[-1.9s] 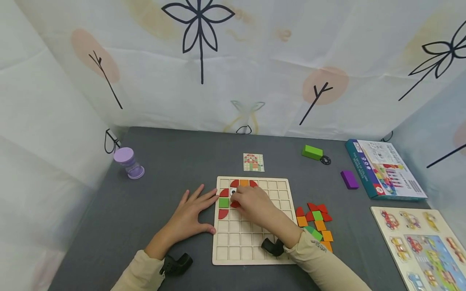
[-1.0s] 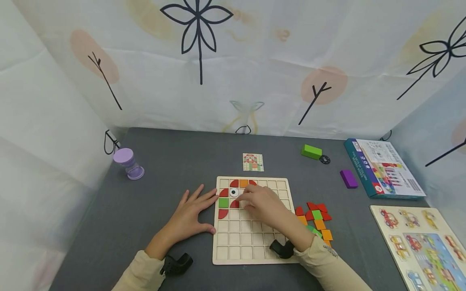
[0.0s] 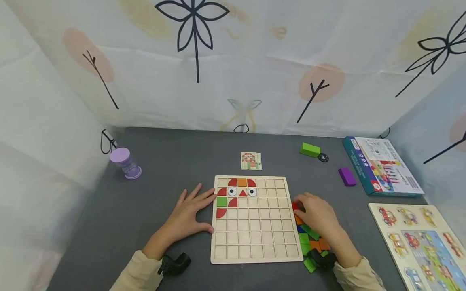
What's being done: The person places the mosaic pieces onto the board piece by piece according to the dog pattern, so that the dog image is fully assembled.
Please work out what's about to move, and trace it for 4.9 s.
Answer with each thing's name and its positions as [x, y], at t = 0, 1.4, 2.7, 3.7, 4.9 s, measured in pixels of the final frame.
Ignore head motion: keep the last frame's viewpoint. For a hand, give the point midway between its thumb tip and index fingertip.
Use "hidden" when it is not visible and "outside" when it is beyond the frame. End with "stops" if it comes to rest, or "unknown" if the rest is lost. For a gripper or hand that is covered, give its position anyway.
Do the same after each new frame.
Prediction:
red quarter-circle tile: [295, 206] [233, 211] stops
red quarter-circle tile: [309, 205] [309, 205] [309, 201] [303, 197] [253, 202]
right hand: [290, 210] [227, 213] [303, 202] [295, 200] [263, 200]

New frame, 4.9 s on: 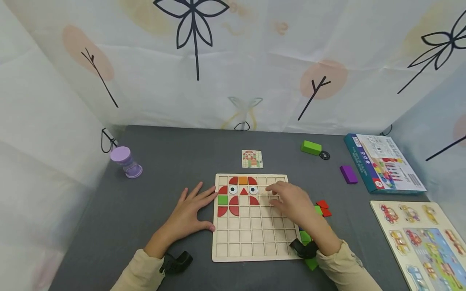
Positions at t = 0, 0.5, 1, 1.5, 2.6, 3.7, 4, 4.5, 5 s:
red quarter-circle tile: [322, 205] [322, 205] [322, 202] [321, 199] [254, 212] stops
orange square tile: [302, 218] [302, 218] [302, 218] [302, 218] [302, 218] [302, 218] [302, 218] [301, 216] [296, 207]
right hand: [265, 198] [320, 205] [319, 203] [315, 202] [248, 216] [316, 209] [309, 213] [298, 217] [290, 210]

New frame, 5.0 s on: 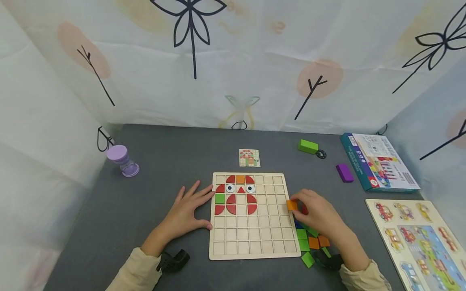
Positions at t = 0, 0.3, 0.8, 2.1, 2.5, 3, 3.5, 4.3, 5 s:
orange square tile: [292, 205] [254, 207] [242, 210] stops
green square tile: [312, 209] [312, 209] [312, 209] [310, 199] [259, 210] [243, 220] stops
green square tile: [314, 230] [314, 230] [314, 230] [314, 230] [314, 230] [314, 230] [314, 229] [314, 229] [277, 223]
right hand: [286, 209] [252, 209] [238, 211] [305, 203] [256, 213] [239, 222] [268, 220] [309, 234] [272, 227]

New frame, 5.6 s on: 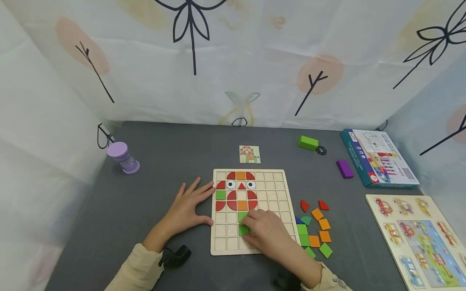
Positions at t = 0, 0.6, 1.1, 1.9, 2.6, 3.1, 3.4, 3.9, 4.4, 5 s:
green square tile: [308, 254] [308, 254] [308, 254] [306, 255] [245, 241] stops
orange square tile: [317, 214] [317, 214] [317, 214] [317, 214] [317, 214] [317, 214] [317, 214] [317, 212] [276, 211] [255, 216]
right hand: [238, 233] [270, 226] [300, 240] [300, 257] [241, 245] [251, 237] [302, 214] [311, 215] [270, 214] [250, 218]

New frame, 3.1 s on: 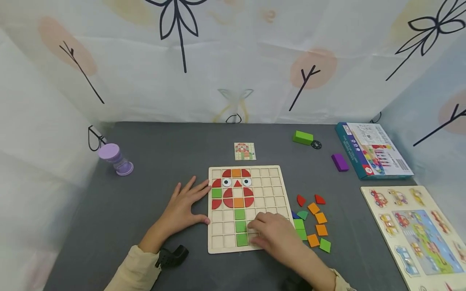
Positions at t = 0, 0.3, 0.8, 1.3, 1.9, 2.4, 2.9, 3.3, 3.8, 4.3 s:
orange square tile: [313, 209] [313, 209] [313, 207] [272, 208] [251, 214] stops
orange square tile: [320, 218] [320, 218] [320, 218] [320, 218] [320, 218] [320, 218] [310, 211] [265, 217] [253, 226] [252, 226]
right hand: [248, 235] [298, 210] [307, 210] [266, 211] [246, 215] [312, 218] [304, 216] [261, 220] [247, 228] [306, 227]

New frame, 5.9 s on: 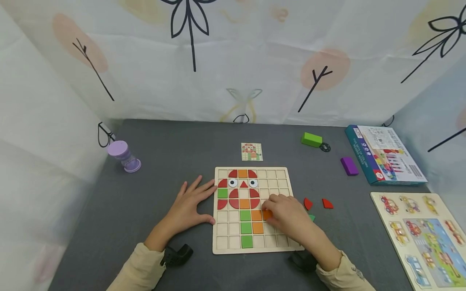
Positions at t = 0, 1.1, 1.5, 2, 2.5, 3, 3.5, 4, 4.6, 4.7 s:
orange square tile: hidden [317, 240] [280, 227] [269, 227] stops
dark green quarter-circle tile: [312, 217] [312, 217] [312, 217] [312, 217] [312, 217] [312, 217] [311, 213] [282, 213] [278, 215] [278, 215]
right hand: [260, 218] [308, 244] [273, 231] [263, 230] [290, 215] [308, 218] [302, 217] [275, 216] [277, 218] [286, 219]

